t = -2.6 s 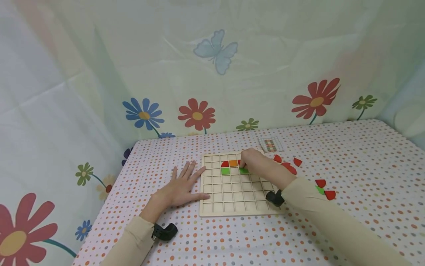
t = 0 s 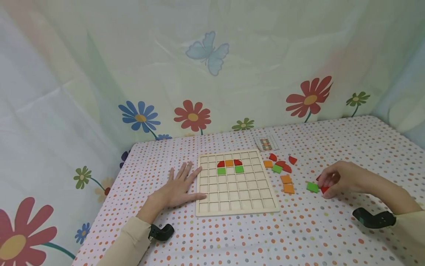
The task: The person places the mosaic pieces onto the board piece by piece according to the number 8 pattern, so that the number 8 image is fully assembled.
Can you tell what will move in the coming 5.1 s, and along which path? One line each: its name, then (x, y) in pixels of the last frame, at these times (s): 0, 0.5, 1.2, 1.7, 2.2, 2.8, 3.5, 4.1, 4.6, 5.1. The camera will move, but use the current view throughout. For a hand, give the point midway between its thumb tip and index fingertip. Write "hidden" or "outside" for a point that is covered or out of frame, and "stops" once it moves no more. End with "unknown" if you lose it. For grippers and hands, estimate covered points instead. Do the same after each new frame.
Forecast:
red quarter-circle tile: (325, 190) (299, 183) (262, 174) (222, 177) stops
right hand: (332, 190) (335, 194) (269, 175) (230, 174) (229, 176) (229, 177) (230, 178) (271, 189) (293, 190) (294, 191)

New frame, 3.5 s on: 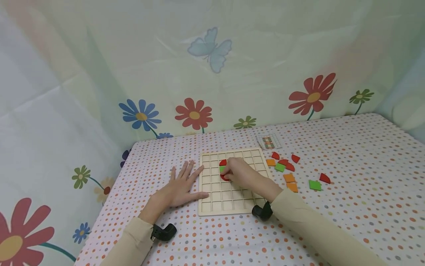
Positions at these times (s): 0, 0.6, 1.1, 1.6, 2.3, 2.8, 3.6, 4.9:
orange square tile: (292, 187) (291, 187) (291, 187) (291, 187) (253, 176) (234, 176) stops
right hand: (232, 177) (274, 188) (296, 189) (298, 190) (260, 176) (240, 173) (242, 176) unknown

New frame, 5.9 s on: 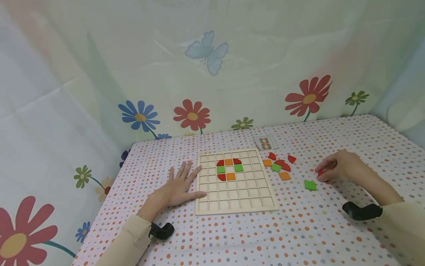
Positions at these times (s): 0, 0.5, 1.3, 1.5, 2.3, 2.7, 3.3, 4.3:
red quarter-circle tile: (321, 173) (288, 168) (239, 175) stops
right hand: (329, 176) (295, 171) (246, 172) (246, 172) (247, 174) (252, 175) (277, 167) (275, 163)

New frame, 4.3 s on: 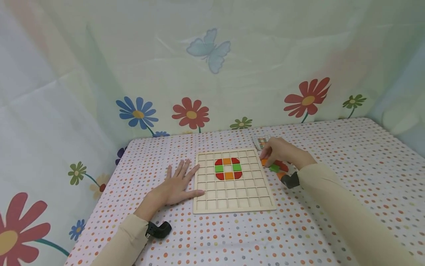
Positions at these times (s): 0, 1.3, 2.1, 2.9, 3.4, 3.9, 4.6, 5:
orange square tile: (264, 162) (259, 155) (230, 183) stops
right hand: (273, 163) (264, 159) (236, 181) (235, 185) (236, 184) (258, 175) (292, 166) (293, 165)

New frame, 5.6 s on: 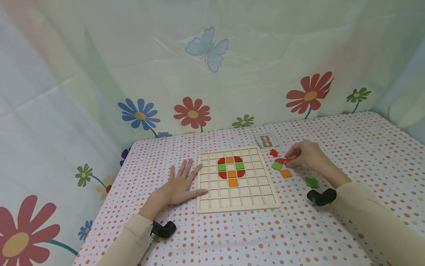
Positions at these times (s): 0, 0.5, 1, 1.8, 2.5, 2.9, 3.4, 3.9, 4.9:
red quarter-circle tile: (288, 160) (272, 161) (244, 181) stops
red quarter-circle tile: (292, 156) (292, 156) (292, 156) (292, 156) (292, 156) (292, 156) (293, 154) (294, 153) (243, 173)
right hand: (296, 162) (279, 163) (250, 179) (248, 181) (249, 183) (268, 173) (298, 153) (300, 155) (252, 174)

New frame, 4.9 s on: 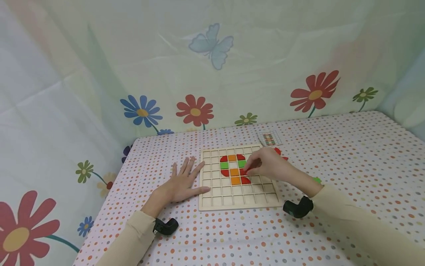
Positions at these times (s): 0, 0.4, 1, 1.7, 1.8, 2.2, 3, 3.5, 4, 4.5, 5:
red quarter-circle tile: (246, 171) (227, 179) (227, 183) stops
green square tile: (318, 180) (318, 180) (318, 180) (318, 180) (318, 180) (317, 180) (314, 180) (311, 180) (312, 179) (291, 182) (248, 189)
right hand: (255, 173) (236, 178) (234, 181) (234, 183) (236, 184) (273, 182) (323, 179) (320, 180) (321, 181) (299, 183) (255, 188)

